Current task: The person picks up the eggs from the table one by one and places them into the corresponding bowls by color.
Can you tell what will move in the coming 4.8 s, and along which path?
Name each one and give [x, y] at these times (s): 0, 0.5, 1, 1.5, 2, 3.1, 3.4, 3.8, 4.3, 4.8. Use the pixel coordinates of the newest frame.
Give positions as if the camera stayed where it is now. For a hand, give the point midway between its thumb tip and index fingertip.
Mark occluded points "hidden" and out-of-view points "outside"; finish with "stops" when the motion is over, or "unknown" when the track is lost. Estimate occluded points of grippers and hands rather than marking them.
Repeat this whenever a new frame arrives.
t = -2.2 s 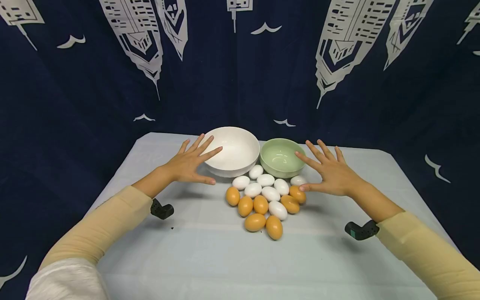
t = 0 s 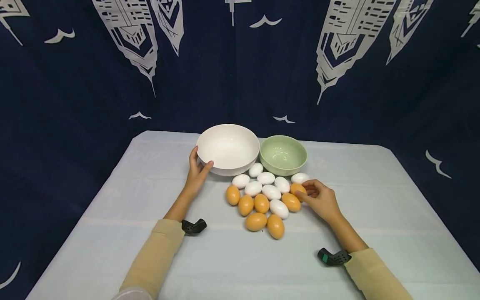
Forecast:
brown egg: [298, 192] [298, 192] [301, 191] [298, 180] [288, 172] [259, 152] [253, 150] [241, 148] [229, 146] [221, 151]
right hand: [305, 189] [305, 190] [308, 187] [304, 177] [295, 169] [266, 149] [259, 147] [248, 145] [236, 144] [227, 149]

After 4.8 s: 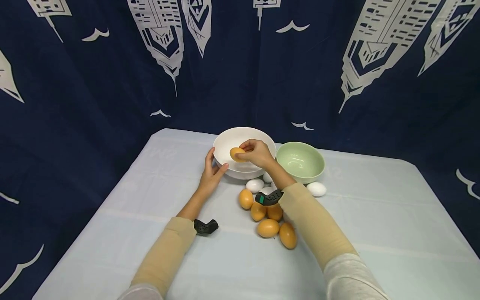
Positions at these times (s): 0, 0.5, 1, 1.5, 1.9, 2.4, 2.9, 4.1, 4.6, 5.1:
brown egg: [238, 154] [238, 164] [238, 168] [238, 166] stops
right hand: [243, 152] [242, 162] [243, 167] [243, 164] [244, 158] [255, 157] [270, 161] [312, 188] [316, 200] [313, 207]

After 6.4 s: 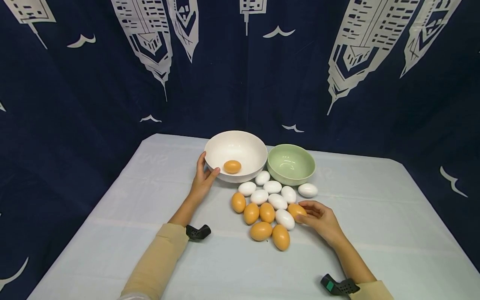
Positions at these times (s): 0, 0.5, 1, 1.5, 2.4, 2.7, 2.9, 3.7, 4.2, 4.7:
brown egg: [297, 213] [298, 211] [296, 203] [288, 191] [262, 166] [254, 161] [248, 159] [231, 159] [229, 163] [228, 168]
right hand: [303, 210] [304, 208] [302, 200] [294, 188] [268, 164] [259, 158] [253, 157] [235, 157] [232, 160] [231, 166]

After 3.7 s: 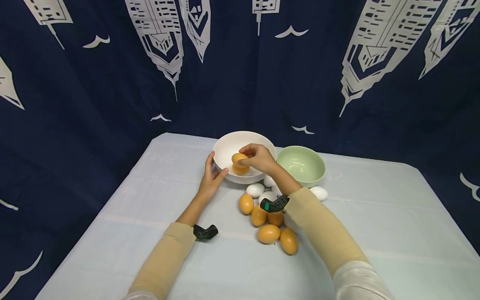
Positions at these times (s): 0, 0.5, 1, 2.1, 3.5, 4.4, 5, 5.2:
brown egg: [240, 160] [237, 164] [237, 169] [239, 170] stops
right hand: [244, 158] [240, 161] [240, 167] [242, 168] [266, 166] [278, 189] [283, 216] [287, 224]

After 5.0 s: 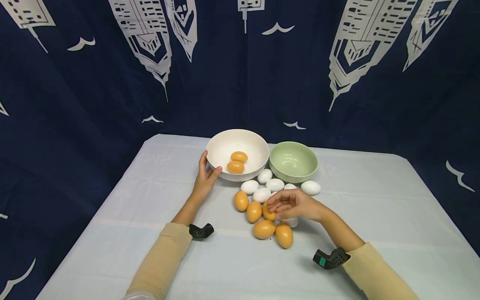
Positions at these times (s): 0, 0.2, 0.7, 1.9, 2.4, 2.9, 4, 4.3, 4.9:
brown egg: [284, 235] [284, 235] [284, 235] [287, 238] [287, 234] [284, 223] [271, 196] [267, 192] [262, 188]
white egg: [289, 219] hidden hidden [289, 214] [289, 215] hidden [302, 239] [307, 249] [310, 263]
right hand: [278, 211] [282, 218] [284, 229] [289, 242] [290, 237] [288, 227] [274, 198] [270, 193] [266, 189]

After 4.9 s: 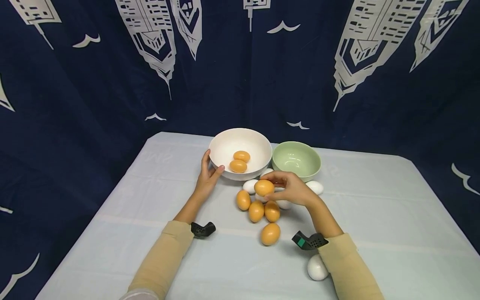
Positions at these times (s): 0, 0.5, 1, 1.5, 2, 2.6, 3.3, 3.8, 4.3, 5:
brown egg: [264, 187] [261, 183] [254, 171] [252, 160] [248, 157] [242, 163] stops
right hand: [268, 189] [266, 183] [258, 171] [255, 161] [253, 158] [246, 164] [248, 168] [248, 169] [248, 164] [256, 162]

